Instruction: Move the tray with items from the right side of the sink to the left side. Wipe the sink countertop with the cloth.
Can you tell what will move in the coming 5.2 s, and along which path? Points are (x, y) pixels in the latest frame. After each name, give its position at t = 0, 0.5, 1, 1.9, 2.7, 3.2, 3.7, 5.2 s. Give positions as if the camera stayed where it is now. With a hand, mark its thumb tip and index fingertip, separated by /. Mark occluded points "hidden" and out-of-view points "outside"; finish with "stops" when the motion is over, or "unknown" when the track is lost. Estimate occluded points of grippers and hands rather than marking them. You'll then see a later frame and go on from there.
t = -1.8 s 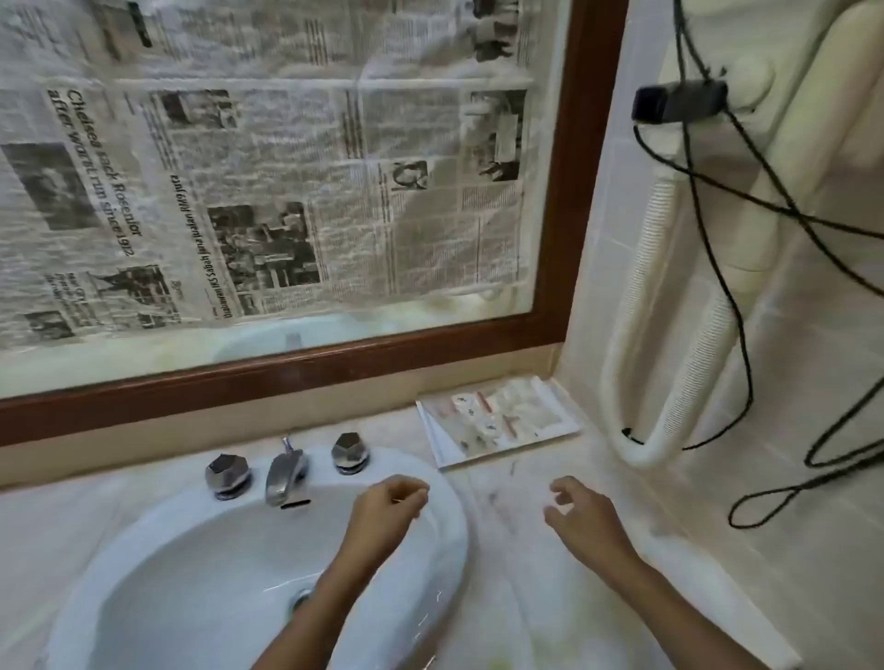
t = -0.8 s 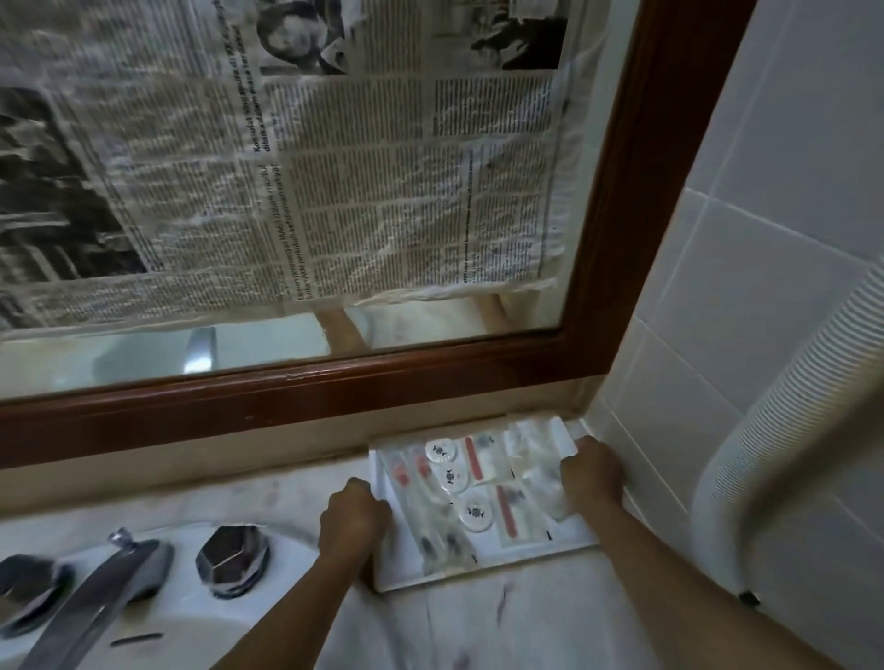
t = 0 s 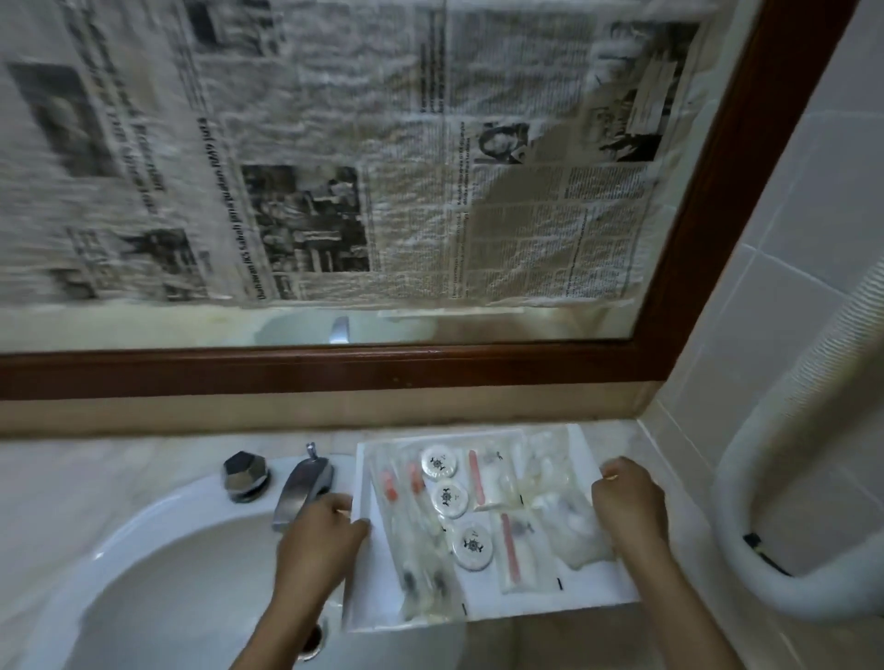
white tray of toiletries: (483, 525) outside outside outside outside outside stops
left hand: (359, 525)/(360, 522) outside unknown
right hand: (612, 486)/(600, 473) (210, 623)/(189, 626) outside outside outside outside outside outside

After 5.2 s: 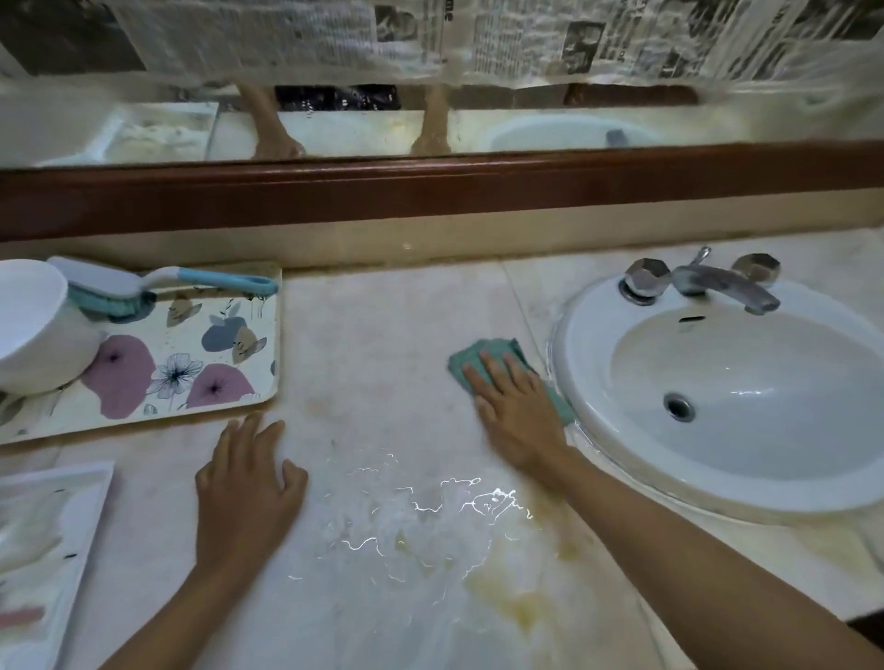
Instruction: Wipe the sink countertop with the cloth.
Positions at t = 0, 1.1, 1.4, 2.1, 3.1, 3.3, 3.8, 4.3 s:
green cloth: (506, 378) (362, 439) (455, 431) (480, 470) (543, 550) (496, 469) (557, 481) (536, 488)
left hand: (288, 469)/(277, 435) (275, 450)/(279, 427) (281, 459)/(278, 433) (281, 450)/(276, 428) (396, 474)/(391, 438) (404, 476)/(392, 439) (412, 477)/(394, 439) (411, 475)/(394, 439)
right hand: (481, 396)/(469, 362) (327, 476)/(317, 433) (428, 462)/(409, 422) (441, 480)/(443, 431) (506, 586)/(497, 525) (460, 490)/(454, 441) (526, 504)/(521, 451) (506, 518)/(495, 466)

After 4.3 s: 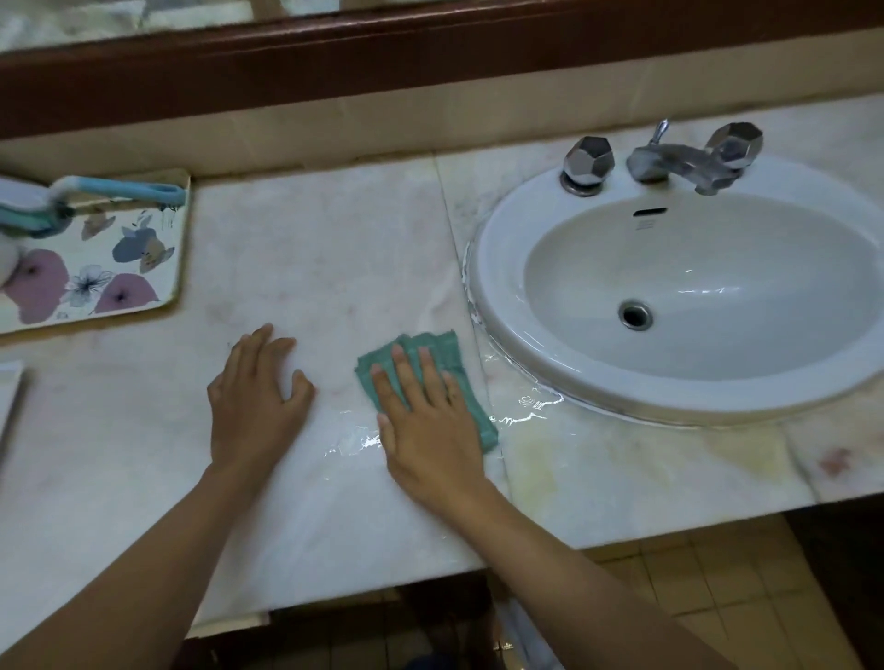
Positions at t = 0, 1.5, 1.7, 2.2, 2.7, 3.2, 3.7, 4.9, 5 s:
green cloth: (425, 388) outside outside outside outside outside outside outside outside
left hand: (299, 375)/(289, 342) (751, 403)/(735, 385) (717, 361)/(705, 373) (765, 351)/(733, 350) (831, 322)/(822, 322) outside/(871, 275) outside/(866, 284) outside/(868, 284) outside/(870, 285)
right hand: (386, 415)/(383, 367) (872, 455)/(865, 403) (875, 496)/(851, 438) outside outside outside outside outside outside

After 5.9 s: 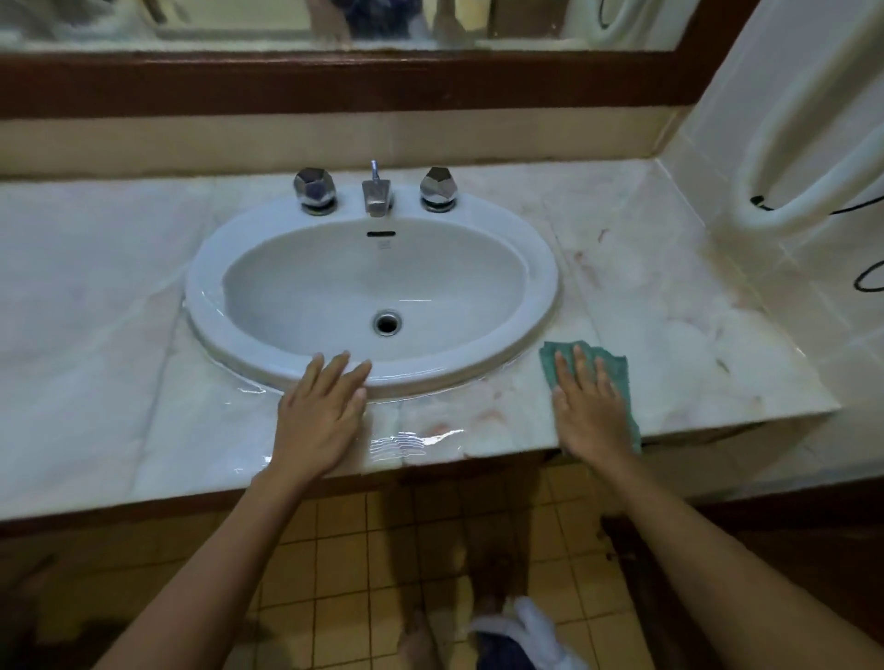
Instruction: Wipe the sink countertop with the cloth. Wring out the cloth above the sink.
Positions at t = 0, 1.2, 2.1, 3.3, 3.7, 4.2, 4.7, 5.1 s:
green cloth: (588, 387) (504, 411) (190, 404) (89, 430) (290, 419) (379, 391) (434, 262) (409, 226)
left hand: (361, 391)/(367, 362) (350, 451)/(342, 418) outside outside outside (311, 450)/(321, 380) (395, 262)/(422, 217) (387, 234)/(388, 236)
right hand: (558, 386)/(566, 351) (459, 428)/(476, 391) (157, 444)/(176, 382) (67, 477)/(58, 429) (275, 462)/(275, 419) (380, 350)/(340, 369) (403, 262)/(390, 262) (427, 238)/(428, 227)

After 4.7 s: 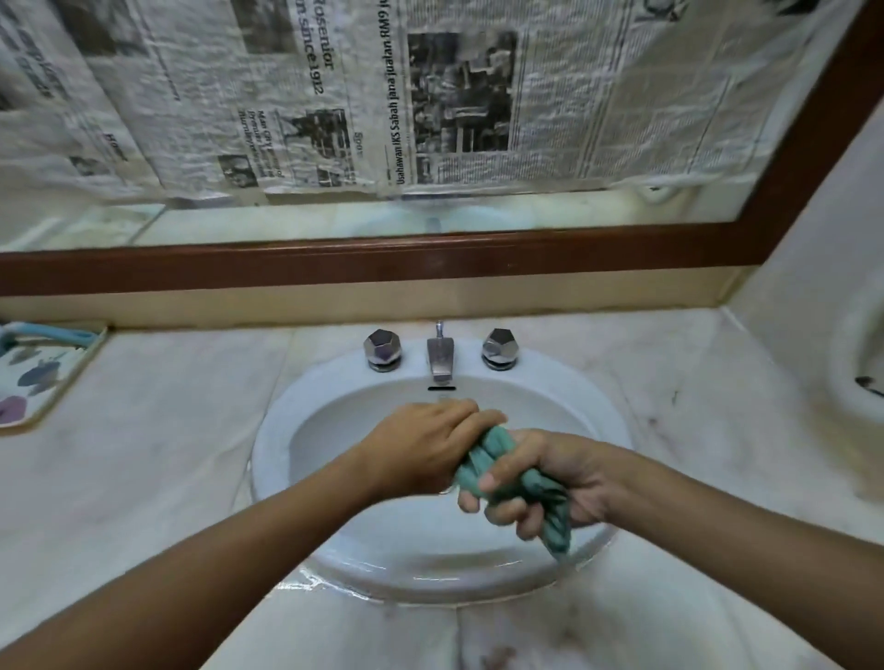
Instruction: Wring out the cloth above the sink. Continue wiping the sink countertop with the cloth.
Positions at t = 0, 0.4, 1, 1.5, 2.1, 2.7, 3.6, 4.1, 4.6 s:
green cloth: (508, 477) (477, 410) (475, 440) (524, 586) (720, 633) outside (725, 507) (698, 381) (758, 441)
left hand: (463, 457)/(493, 416) (454, 416)/(454, 416) (478, 476)/(464, 465) (518, 609)/(509, 544) (659, 626)/(651, 548) (651, 464)/(608, 425) (620, 445)/(607, 425) stops
right hand: (480, 495)/(464, 486) (495, 424)/(497, 419) (489, 435)/(477, 423) (513, 630)/(524, 595) (735, 657)/(708, 601) (849, 530)/(880, 491) (701, 529)/(681, 484) (668, 380)/(673, 356) (729, 445)/(722, 412)

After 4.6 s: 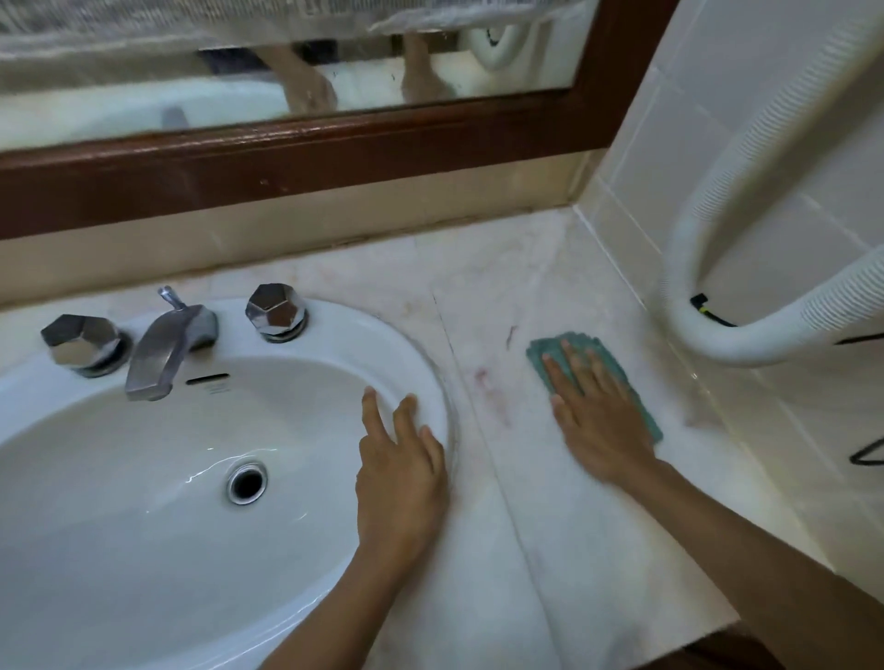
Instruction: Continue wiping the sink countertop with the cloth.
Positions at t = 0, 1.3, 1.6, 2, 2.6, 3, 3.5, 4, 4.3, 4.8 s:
green cloth: (591, 383) (563, 386) (497, 351) (558, 373) (634, 413) (585, 605) (528, 589) (531, 599) outside outside
left hand: (426, 425)/(414, 394) (424, 427)/(412, 393) (424, 427)/(413, 394) (423, 425)/(410, 392) (422, 427)/(411, 395) (422, 430)/(411, 401) outside/(363, 601) outside outside outside
right hand: (560, 394)/(557, 350) (534, 395)/(530, 356) (463, 362)/(465, 324) (524, 367)/(533, 332) (601, 406)/(612, 372) (551, 635)/(533, 566) (478, 605)/(488, 530) (483, 625)/(485, 546) outside outside

